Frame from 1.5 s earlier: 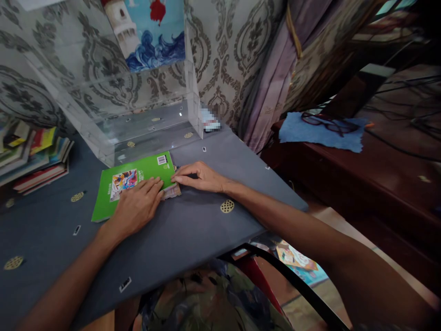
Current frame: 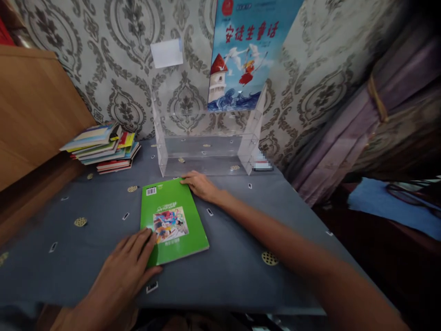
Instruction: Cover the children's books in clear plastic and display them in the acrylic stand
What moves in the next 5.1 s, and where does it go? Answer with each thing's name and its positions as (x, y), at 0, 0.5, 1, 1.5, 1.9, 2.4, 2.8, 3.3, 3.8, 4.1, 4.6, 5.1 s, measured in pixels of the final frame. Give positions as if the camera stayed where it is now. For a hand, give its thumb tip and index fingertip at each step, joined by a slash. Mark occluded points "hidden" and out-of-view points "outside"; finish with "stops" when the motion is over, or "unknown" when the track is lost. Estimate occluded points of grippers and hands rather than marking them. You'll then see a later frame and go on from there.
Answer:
green children's book: (171, 218) (168, 205) (172, 206) (170, 206) (167, 207) stops
left hand: (160, 265)/(159, 236) (168, 247)/(168, 221) (177, 240)/(178, 223) (172, 238)/(178, 223) (177, 243)/(179, 224) (167, 253)/(176, 226) (157, 219)/(154, 202) (158, 201)/(153, 186) (166, 191)/(168, 182) (172, 190)/(175, 180) (181, 186)/(186, 178) (182, 186)/(185, 178)
right hand: (188, 184)/(179, 185) (193, 191)/(182, 186) (199, 217)/(186, 219) (192, 227)/(185, 224) (195, 254)/(185, 250) (196, 252)/(186, 247) (194, 245)/(186, 234) (177, 199)/(176, 186) (178, 190)/(179, 179) (178, 190)/(179, 179) (184, 187)/(182, 178) (184, 187)/(183, 178)

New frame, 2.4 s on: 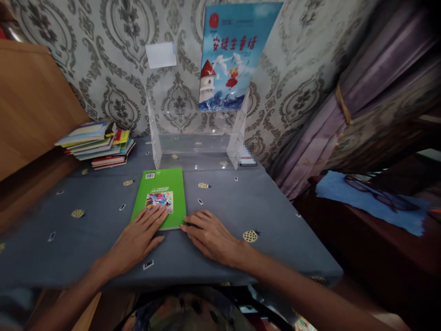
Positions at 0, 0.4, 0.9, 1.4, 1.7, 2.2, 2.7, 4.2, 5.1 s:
left hand: (162, 236)/(170, 212) (152, 209)/(150, 194) (153, 193)/(148, 180) (161, 184)/(162, 176) (167, 183)/(169, 174) (175, 179)/(179, 172) (175, 179)/(179, 172) (165, 181)/(169, 174) (145, 182)/(150, 175)
right hand: (188, 233)/(180, 230) (186, 228)/(179, 220) (171, 190)/(170, 179) (172, 183)/(173, 173) (172, 183)/(173, 173) (177, 179)/(175, 172) (177, 180)/(177, 172) (182, 181)/(178, 177) (183, 191)/(178, 188)

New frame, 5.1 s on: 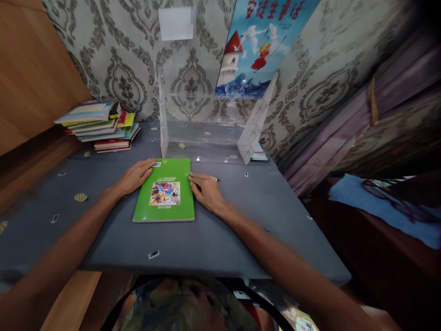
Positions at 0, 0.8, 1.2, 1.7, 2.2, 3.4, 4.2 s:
green children's book: (167, 188) (165, 187) (165, 188) (167, 188) (167, 189) (176, 232) (176, 166)
left hand: (152, 170)/(156, 163) (147, 180)/(153, 172) (133, 211)/(143, 202) (141, 233)/(158, 224) (183, 234)/(198, 223) (142, 263)/(153, 237) (137, 150)/(144, 168)
right hand: (191, 183)/(185, 179) (198, 227)/(188, 222) (197, 227)/(186, 222) (198, 228)/(186, 223) (198, 227)/(185, 221) (221, 286)/(205, 270) (216, 143)/(208, 151)

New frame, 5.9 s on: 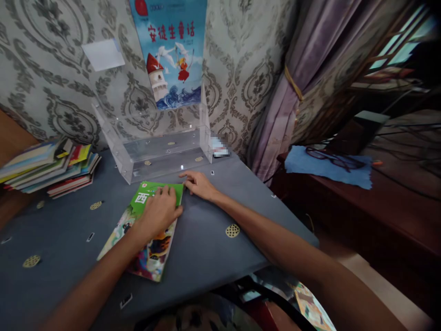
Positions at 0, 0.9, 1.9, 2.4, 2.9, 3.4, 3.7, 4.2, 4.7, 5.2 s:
green children's book: (147, 224) (144, 227) (144, 226) (144, 226) (144, 226) (142, 225) (141, 225) (141, 225) (138, 227) (149, 226)
left hand: (179, 204)/(174, 195) (178, 201)/(174, 199) (176, 199)/(172, 200) (175, 198)/(172, 200) (177, 199)/(174, 200) (177, 203)/(179, 191) (179, 203)/(184, 192) (179, 203)/(183, 193) (181, 201)/(180, 189) (154, 194)/(158, 187)
right hand: (186, 184)/(177, 180) (186, 183)/(178, 182) (187, 183)/(178, 181) (186, 177)/(180, 175) (185, 176)/(179, 176) (189, 197)/(182, 195) (190, 202)/(178, 195) (190, 203)/(179, 198) (189, 199)/(179, 194) (181, 204)/(175, 194)

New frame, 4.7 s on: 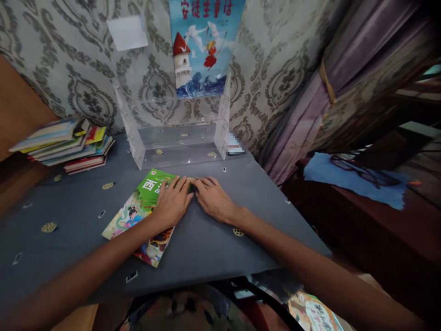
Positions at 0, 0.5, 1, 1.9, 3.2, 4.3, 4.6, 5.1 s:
green children's book: (147, 211) (157, 212) (161, 209) (158, 208) (155, 207) (158, 209) (161, 210) (167, 211)
left hand: (191, 193)/(190, 181) (165, 183)/(169, 176) (149, 183)/(153, 176) (123, 220)/(137, 210) (118, 261)/(129, 244) (185, 246)/(186, 226) (183, 244)/(184, 227) (180, 240)/(181, 228)
right hand: (199, 192)/(189, 185) (190, 196)/(185, 185) (178, 190)/(179, 176) (177, 189)/(178, 175) (189, 228)/(178, 213) (195, 244)/(182, 240) (196, 239)/(182, 235) (194, 235)/(179, 230)

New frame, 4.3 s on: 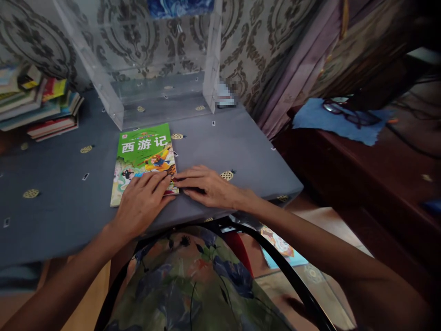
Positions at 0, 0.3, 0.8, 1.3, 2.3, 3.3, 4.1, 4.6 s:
left hand: (175, 193)/(175, 178) (173, 192)/(173, 178) (169, 186)/(170, 178) (169, 189)/(172, 180) (171, 206)/(180, 192) (181, 203)/(184, 183) (170, 214)/(177, 196) (168, 212)/(177, 194)
right hand: (185, 191)/(171, 189) (185, 186)/(171, 185) (182, 182)/(166, 178) (184, 182)/(170, 184) (190, 202)/(173, 197) (191, 202)/(175, 197) (173, 192)/(163, 180) (163, 140)/(162, 131)

